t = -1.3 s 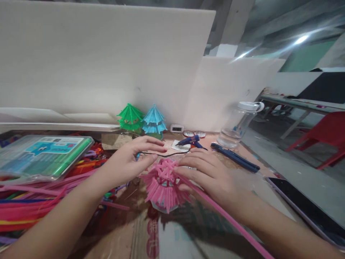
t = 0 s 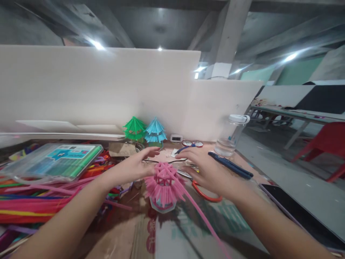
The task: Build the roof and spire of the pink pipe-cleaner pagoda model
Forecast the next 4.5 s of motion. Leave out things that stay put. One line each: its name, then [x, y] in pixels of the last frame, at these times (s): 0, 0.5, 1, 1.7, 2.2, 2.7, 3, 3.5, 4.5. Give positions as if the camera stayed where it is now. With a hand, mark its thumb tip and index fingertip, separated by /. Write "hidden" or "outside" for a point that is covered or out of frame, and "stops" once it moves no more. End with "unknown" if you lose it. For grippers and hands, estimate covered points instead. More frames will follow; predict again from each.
blue hot glue gun: [187, 149] [187, 149] [187, 149] [187, 149] [187, 149] [187, 149] [189, 151] [192, 147] [199, 151]
left hand: [160, 170]/[162, 151] [157, 196]/[151, 160] [156, 200]/[158, 185] [160, 202]/[157, 193] [156, 198]/[156, 190] [155, 196]/[153, 195] [152, 199]/[151, 193] [140, 178]/[145, 173] [139, 147]/[138, 143]
right hand: [182, 167]/[175, 160] [177, 158]/[174, 159] [178, 165]/[172, 166] [169, 174]/[168, 174] [178, 176]/[169, 171] [198, 156]/[203, 157] [192, 156]/[194, 153] [190, 151]/[191, 149] [195, 154]/[194, 155]

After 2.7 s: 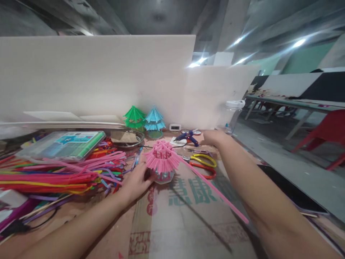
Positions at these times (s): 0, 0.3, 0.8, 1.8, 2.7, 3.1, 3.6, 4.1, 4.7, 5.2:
pink pipe-cleaner pagoda model: [163, 161] [162, 162] [162, 162] [162, 162] [162, 162] [163, 165] [167, 167] [166, 164] stops
long pink pipe cleaner: [211, 187] [211, 187] [211, 187] [211, 187] [211, 187] [211, 187] [225, 128] [179, 89] [161, 92] [158, 91]
blue hot glue gun: [186, 137] [186, 137] [188, 133] [195, 136] [196, 133] [202, 123] [199, 127] [190, 136] [185, 137] [181, 135]
left hand: [153, 175]/[152, 174] [151, 177]/[150, 173] [139, 155]/[143, 152] [139, 136]/[137, 132] [140, 136]/[139, 136] [169, 147]/[171, 142] [174, 146]/[176, 153] [171, 141]/[174, 144] [169, 139]/[169, 142] [168, 138]/[167, 141]
right hand: [194, 141]/[199, 142] [189, 142]/[191, 139] [187, 137]/[188, 136] [192, 140]/[191, 141] [192, 138]/[191, 141] [195, 132]/[194, 134] [199, 135]/[197, 144] [195, 148]/[198, 156] [192, 149]/[198, 151] [191, 148]/[196, 150]

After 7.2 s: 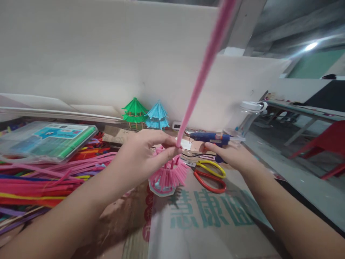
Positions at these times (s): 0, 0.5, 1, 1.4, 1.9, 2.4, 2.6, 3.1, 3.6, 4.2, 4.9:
long pink pipe cleaner: [204, 72] [222, 216] [222, 216] [222, 216] [240, 222] [258, 210] [256, 215] [244, 224] [237, 226] [241, 228] [241, 227]
blue hot glue gun: [210, 137] [193, 136] [192, 139] [190, 143] stops
left hand: [176, 147]/[180, 153] [165, 158]/[162, 127] [166, 165]/[169, 132] [169, 167]/[172, 134] [170, 166]/[173, 135] [172, 168]/[174, 136] [172, 167]/[174, 136] [172, 168]/[175, 138] [175, 172]/[181, 140] [169, 168]/[172, 156] [169, 152]/[172, 145]
right hand: [203, 143]/[201, 150] [190, 139]/[191, 138] [192, 143]/[193, 141] [210, 138]/[209, 136] [183, 179]/[180, 165] [190, 169]/[184, 169] [189, 172]/[185, 175] [188, 172]/[185, 177] [186, 173]/[183, 173] stops

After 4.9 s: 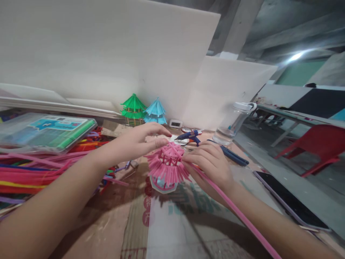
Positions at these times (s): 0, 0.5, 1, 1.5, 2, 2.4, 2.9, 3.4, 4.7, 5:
long pink pipe cleaner: [232, 206] [230, 205] [230, 204] [230, 204] [232, 204] [233, 204] [235, 206] [237, 205] [193, 143] [194, 143]
left hand: [169, 142]/[171, 138] [158, 128]/[153, 135] [157, 132]/[163, 131] [162, 138]/[166, 141] [163, 142]/[167, 141] [164, 142]/[166, 144] [163, 142]/[165, 145] [164, 148]/[167, 148] [172, 147]/[159, 160] [173, 149]/[166, 160]
right hand: [185, 161]/[182, 162] [184, 161]/[182, 162] [185, 162]/[182, 162] [184, 162]/[181, 162] [185, 162]/[181, 162] [185, 162]/[182, 161] [183, 162]/[182, 163] [184, 159]/[184, 154] [185, 155]/[180, 151] [184, 155]/[178, 152]

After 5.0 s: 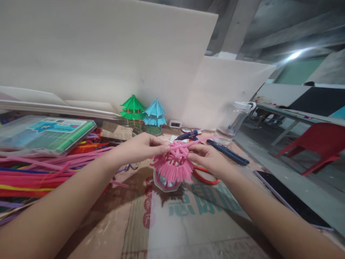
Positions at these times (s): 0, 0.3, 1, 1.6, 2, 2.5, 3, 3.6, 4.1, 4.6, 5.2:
long pink pipe cleaner: [194, 143] [197, 140] [194, 142] [181, 131] [174, 129] [175, 129] [175, 129] [176, 128] [177, 129] [175, 130] [174, 128]
small metal snips: hidden hidden [196, 152] [197, 149] [207, 128] [187, 148] stops
left hand: [172, 149]/[165, 161] [167, 157]/[168, 159] [167, 154]/[164, 156] [171, 152]/[167, 154] stops
right hand: [184, 156]/[178, 152] [196, 152]/[190, 151] [199, 152]/[195, 152] [199, 150]/[198, 154] [211, 135]/[202, 128] [192, 155]/[186, 144] [190, 156]/[184, 144] stops

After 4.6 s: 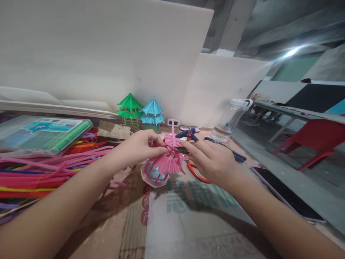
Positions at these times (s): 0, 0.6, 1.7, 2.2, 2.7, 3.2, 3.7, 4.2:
long pink pipe cleaner: [173, 128] [171, 126] [172, 126] [161, 127] [170, 127] [171, 126] stops

